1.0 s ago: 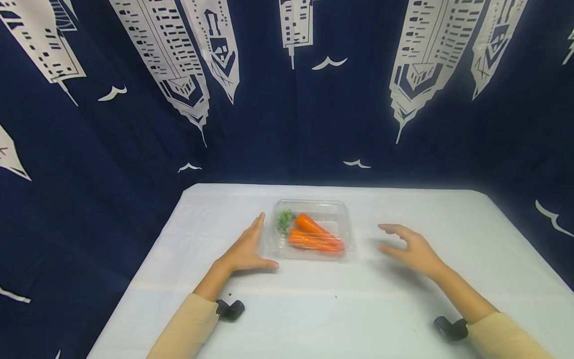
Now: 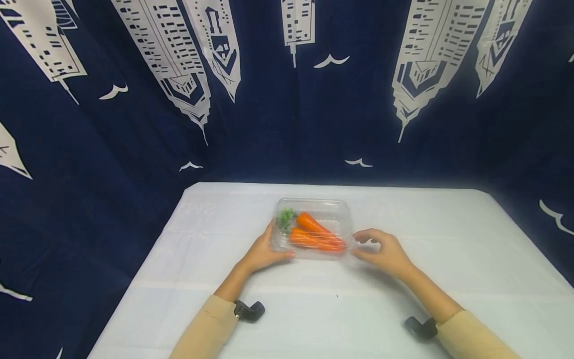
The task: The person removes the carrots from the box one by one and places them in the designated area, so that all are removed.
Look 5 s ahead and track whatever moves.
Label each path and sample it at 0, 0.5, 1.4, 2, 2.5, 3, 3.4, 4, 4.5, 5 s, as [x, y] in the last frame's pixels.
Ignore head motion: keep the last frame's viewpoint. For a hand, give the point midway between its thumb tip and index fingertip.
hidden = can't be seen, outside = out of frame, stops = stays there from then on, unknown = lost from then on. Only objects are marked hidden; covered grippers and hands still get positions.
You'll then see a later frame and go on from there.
clear plastic clamshell box: [313, 227] [313, 227] [313, 224] [314, 217] [314, 210] stops
right hand: [359, 245] [360, 246] [363, 216] [363, 186] [357, 175] [352, 177] [351, 181] [351, 185] [349, 187] [323, 209]

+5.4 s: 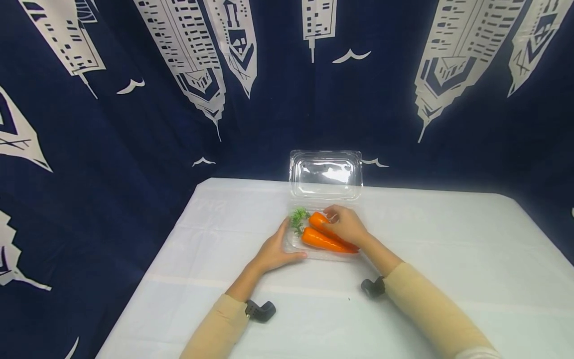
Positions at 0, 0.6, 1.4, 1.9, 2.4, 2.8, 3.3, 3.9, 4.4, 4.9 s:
orange carrot with green top: [329, 227] [330, 226] [332, 217] [347, 209] [371, 214] [387, 218] [393, 234] [393, 239] [392, 241] [382, 239]
right hand: [329, 219] [328, 223] [331, 210] [349, 199] [378, 202] [394, 207] [401, 223] [400, 230] [400, 228] [390, 214]

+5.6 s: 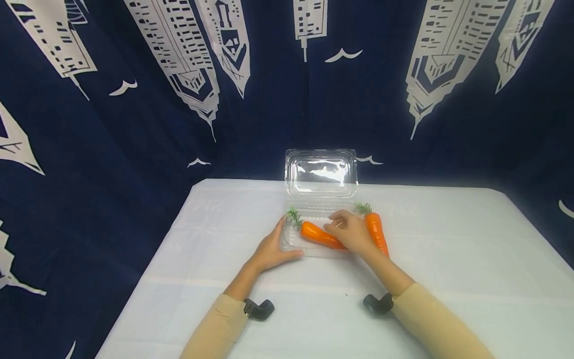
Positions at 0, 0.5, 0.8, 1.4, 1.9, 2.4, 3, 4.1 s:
orange carrot with green top: [323, 236] [322, 236] [323, 236] [323, 236] [322, 235] [323, 225] [331, 212] [388, 213]
right hand: [335, 222] [324, 229] [323, 231] [324, 236] [323, 233] [323, 222] [333, 207] [391, 206]

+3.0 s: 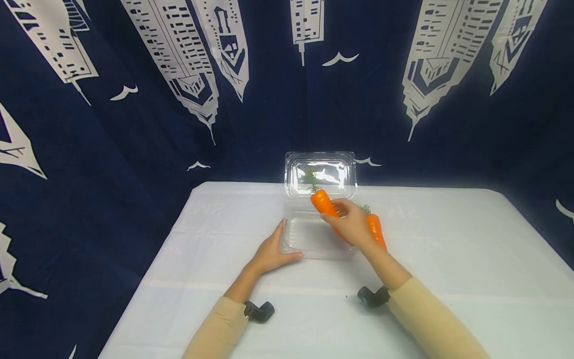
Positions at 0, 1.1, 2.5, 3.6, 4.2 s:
orange carrot with green top: [330, 213] [386, 214] [422, 230] [421, 238] [419, 237]
right hand: [332, 208] [390, 207] [428, 224] [427, 233] [429, 233]

